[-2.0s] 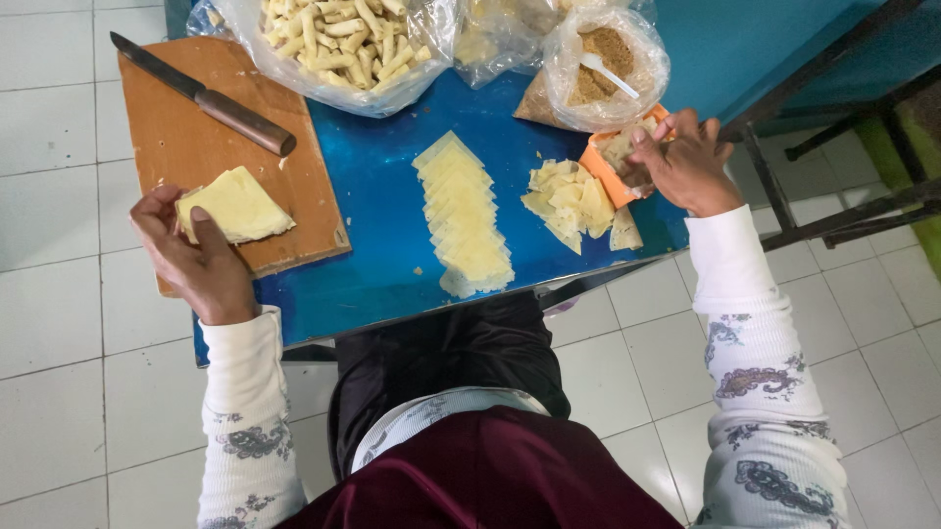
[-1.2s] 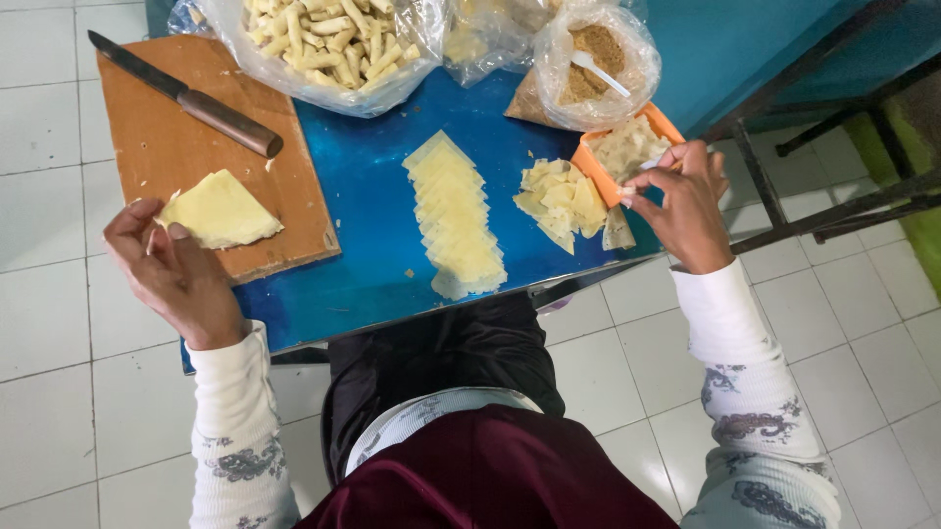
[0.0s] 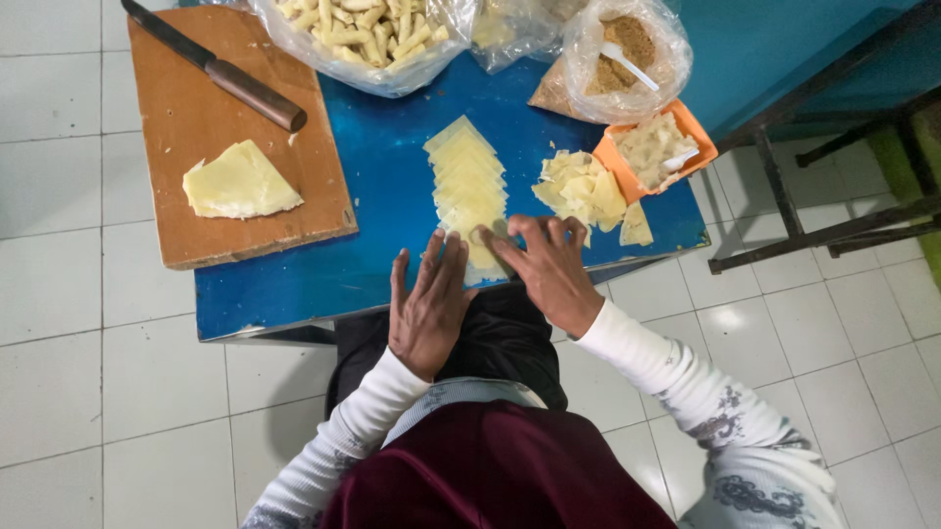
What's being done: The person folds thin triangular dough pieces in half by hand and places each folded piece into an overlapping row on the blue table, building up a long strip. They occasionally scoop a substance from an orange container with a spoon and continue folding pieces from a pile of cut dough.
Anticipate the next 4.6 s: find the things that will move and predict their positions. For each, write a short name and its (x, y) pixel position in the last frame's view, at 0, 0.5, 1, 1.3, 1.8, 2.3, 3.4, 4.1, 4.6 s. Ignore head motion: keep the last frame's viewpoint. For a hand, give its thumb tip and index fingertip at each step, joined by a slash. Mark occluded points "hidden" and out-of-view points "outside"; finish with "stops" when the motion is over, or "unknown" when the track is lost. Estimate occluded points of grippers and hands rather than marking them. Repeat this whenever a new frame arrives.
left hand: (474, 288)/(462, 241) (476, 285)/(463, 243) (486, 284)/(464, 248) (472, 261)/(453, 212) (470, 254)/(455, 217) (475, 246)/(457, 213) (472, 220)/(452, 194) stops
right hand: (525, 250)/(484, 227) (527, 252)/(475, 229) (537, 222)/(498, 193) (521, 229)/(472, 197) (530, 204)/(464, 195) (536, 184)/(487, 161) (521, 157)/(466, 134) (520, 155)/(465, 138) (512, 143)/(474, 120)

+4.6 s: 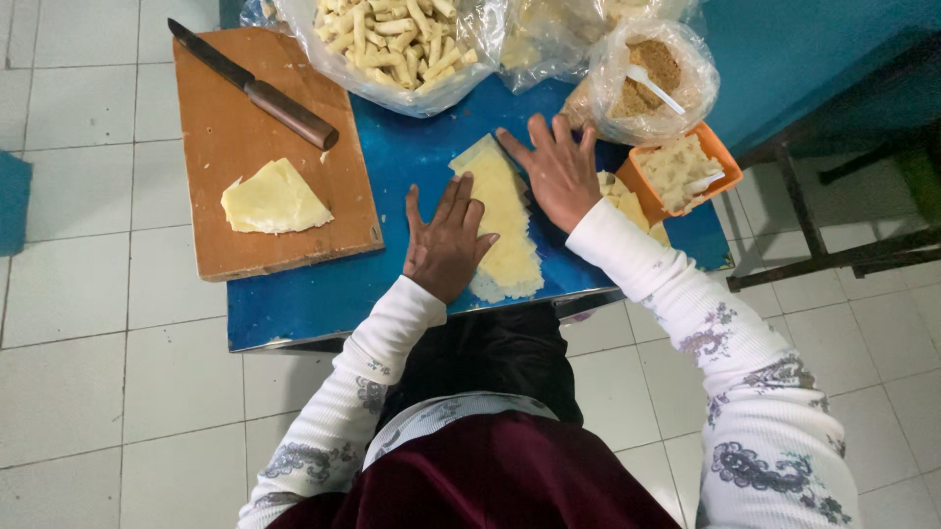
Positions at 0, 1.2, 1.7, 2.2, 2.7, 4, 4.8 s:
white plastic spoon: (653, 87) (640, 77) (641, 100) (651, 104) (527, 259) (659, 95) (574, 192)
left hand: (495, 235)/(476, 208) (488, 224)/(470, 200) (480, 228)/(465, 200) (468, 249)/(452, 226) (477, 283)/(458, 267) (478, 279)/(471, 269) (480, 284)/(473, 271)
right hand: (533, 159)/(495, 136) (654, 87)/(663, 71) (657, 102)/(656, 99) (679, 119)/(675, 112) (559, 267)/(553, 258) (685, 113)/(677, 107) (610, 202)/(605, 196)

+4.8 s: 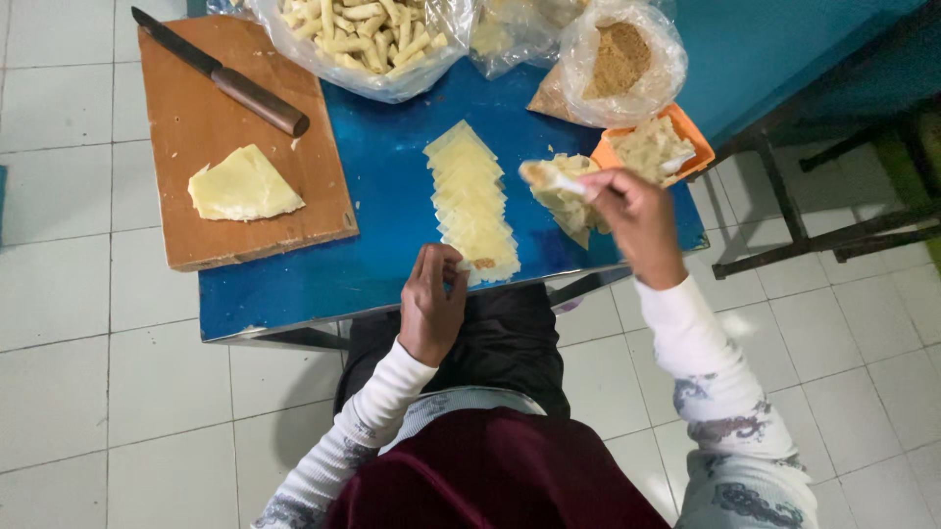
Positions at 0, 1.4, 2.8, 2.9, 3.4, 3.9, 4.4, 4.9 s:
white plastic spoon: (553, 179) (617, 73) stops
left hand: (462, 273)/(455, 260) (479, 294)/(468, 254) (494, 293)/(492, 251) (495, 295)/(492, 253) (494, 296)/(491, 251) (488, 293)/(477, 259) (469, 257)/(473, 254) (476, 255)/(472, 254)
right hand: (589, 188)/(584, 183) (565, 190)/(557, 181) (528, 274)/(509, 253) (530, 277)/(507, 256) (522, 284)/(501, 261) (504, 272)/(498, 263) (495, 255)/(492, 243) (488, 268)/(486, 255)

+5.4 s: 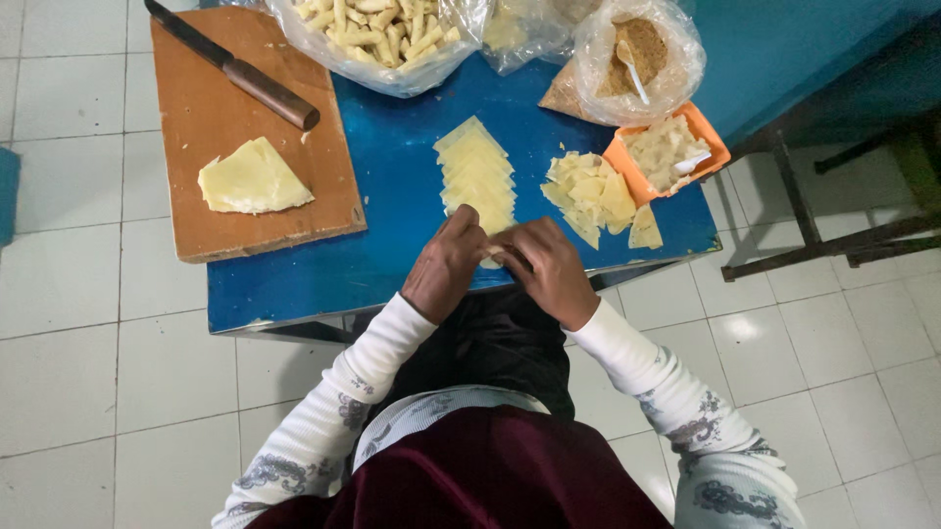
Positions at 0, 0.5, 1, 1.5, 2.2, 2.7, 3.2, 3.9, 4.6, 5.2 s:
white plastic spoon: (632, 71) (632, 71) (632, 71) (632, 71) (631, 68) (642, 74) (645, 78) (647, 86) (592, 141) (503, 245)
thin pale yellow dough wrapper: (490, 256) (485, 246) (485, 231) (499, 109) hidden hidden hidden hidden hidden hidden
left hand: (487, 251)/(482, 247) (479, 283)/(483, 252) (489, 290)/(488, 254) (494, 286)/(495, 253) (489, 288)/(491, 257) (489, 289)/(490, 257) (473, 262)/(460, 241) (473, 251)/(461, 236) (468, 248)/(463, 230) (468, 243)/(465, 223)
right hand: (497, 253)/(500, 243) (509, 259)/(494, 225) (491, 230)/(477, 198) (511, 107)/(511, 65) (630, 77)/(643, 75) (664, 71)/(663, 75) (669, 83)/(672, 84) (673, 97)/(675, 98) (626, 160)/(621, 154) (544, 258)/(538, 252)

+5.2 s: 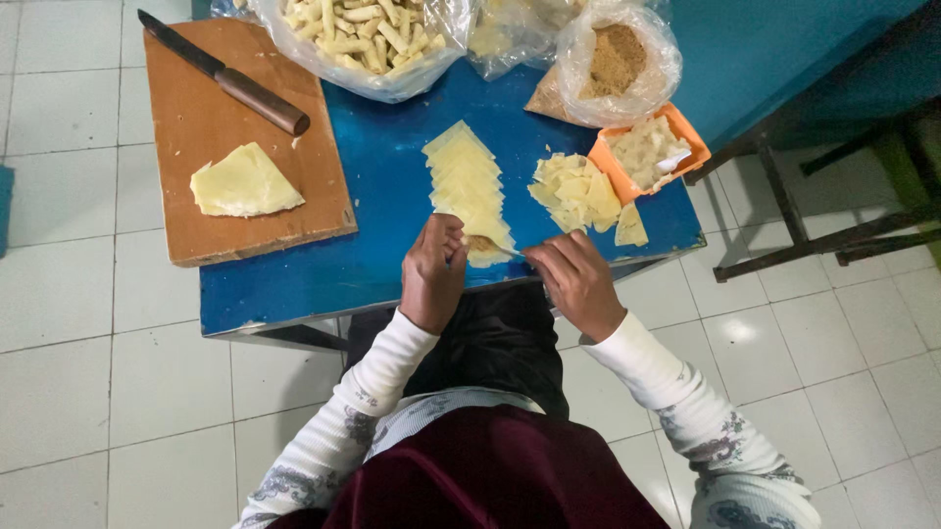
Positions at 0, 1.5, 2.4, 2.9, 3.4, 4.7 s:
white plastic spoon: (494, 247) (613, 73) stops
thin pale yellow dough wrapper: (482, 245) (497, 249) (486, 245) (485, 244) (482, 239) (475, 212)
left hand: (460, 247)/(456, 227) (493, 272)/(497, 236) (480, 262)/(477, 250) (474, 249)/(475, 243) (474, 242)/(470, 242) (477, 273)/(481, 241)
right hand: (535, 259)/(529, 254) (515, 251)/(521, 246) (500, 245)/(502, 238) (499, 250)/(489, 238) (487, 244)/(488, 238) (511, 215)/(479, 181)

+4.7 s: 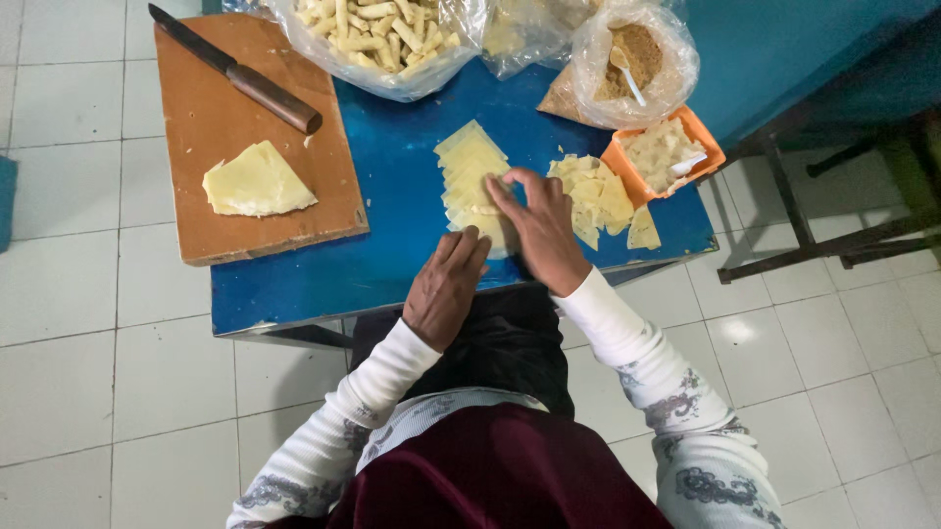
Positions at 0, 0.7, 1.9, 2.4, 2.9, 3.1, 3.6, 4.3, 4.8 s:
white plastic spoon: (628, 75) (628, 75) (628, 75) (628, 75) (628, 75) (628, 75) (628, 75) (628, 75) (656, 111)
left hand: (485, 273)/(489, 241) (484, 268)/(487, 237) (482, 270)/(482, 238) (484, 271)/(483, 239) (480, 275)/(481, 243) (480, 274)/(482, 242) (479, 272)/(479, 241) (480, 270)/(480, 237) (470, 259)/(470, 236)
right hand: (519, 214)/(487, 180) (523, 25)/(513, 13) (648, 20)/(659, 11) outside/(665, 13) (666, 13)/(679, 14) (673, 17)/(669, 37) (718, 82)/(681, 101) (629, 166)/(617, 160) (657, 128)/(659, 115)

